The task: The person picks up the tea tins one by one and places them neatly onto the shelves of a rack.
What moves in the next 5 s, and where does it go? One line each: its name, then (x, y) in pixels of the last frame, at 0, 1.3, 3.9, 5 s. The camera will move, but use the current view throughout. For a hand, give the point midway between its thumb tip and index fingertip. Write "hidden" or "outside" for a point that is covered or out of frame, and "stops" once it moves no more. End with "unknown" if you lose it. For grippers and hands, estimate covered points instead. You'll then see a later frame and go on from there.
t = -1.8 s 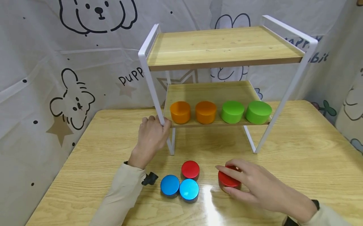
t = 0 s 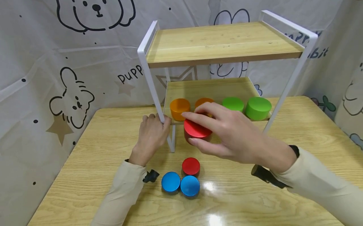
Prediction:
red round tea tin: (197, 131) (168, 54) (168, 45) (168, 45)
right hand: (187, 128) (156, 52) unknown

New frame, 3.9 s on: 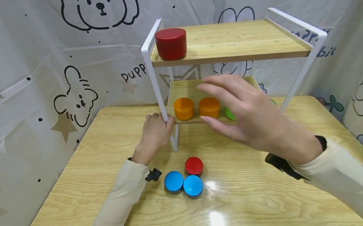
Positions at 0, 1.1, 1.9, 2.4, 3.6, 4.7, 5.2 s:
red round tea tin: (194, 167) (194, 167) (193, 167) (194, 166) (194, 145) (206, 108) (208, 81)

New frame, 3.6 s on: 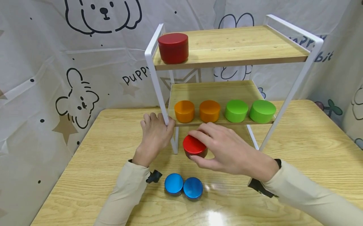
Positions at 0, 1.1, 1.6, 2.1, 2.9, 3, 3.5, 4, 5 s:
red round tea tin: (195, 147) (207, 110) (209, 84) (219, 49) (216, 46) stops
right hand: (189, 146) (201, 107) (202, 83) (211, 47) (211, 41) (211, 42) (212, 42) (225, 46) (195, 144)

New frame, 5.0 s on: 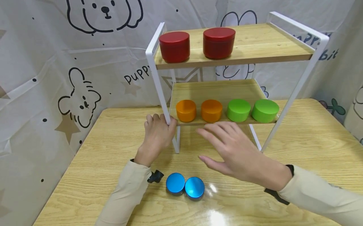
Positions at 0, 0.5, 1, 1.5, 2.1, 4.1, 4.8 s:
blue round tea tin: (195, 188) (195, 188) (195, 188) (196, 190) (218, 172) hidden (258, 38)
right hand: (197, 144) (191, 186) (192, 190) (193, 189) (210, 172) unknown

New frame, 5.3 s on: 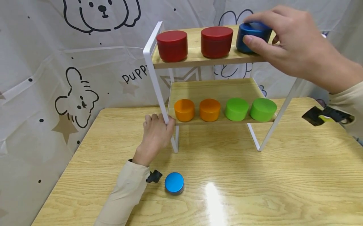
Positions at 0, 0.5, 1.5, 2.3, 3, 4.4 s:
blue round tea tin: (174, 183) (174, 183) (174, 183) (174, 184) (173, 184) (187, 163)
right hand: (245, 35) (247, 35) (222, 91) (172, 189) (168, 187) (179, 166)

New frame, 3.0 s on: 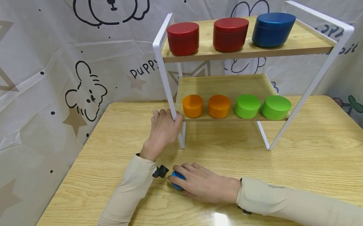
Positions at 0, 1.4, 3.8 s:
blue round tea tin: (179, 181) (195, 161) hidden
right hand: (175, 183) (186, 164) unknown

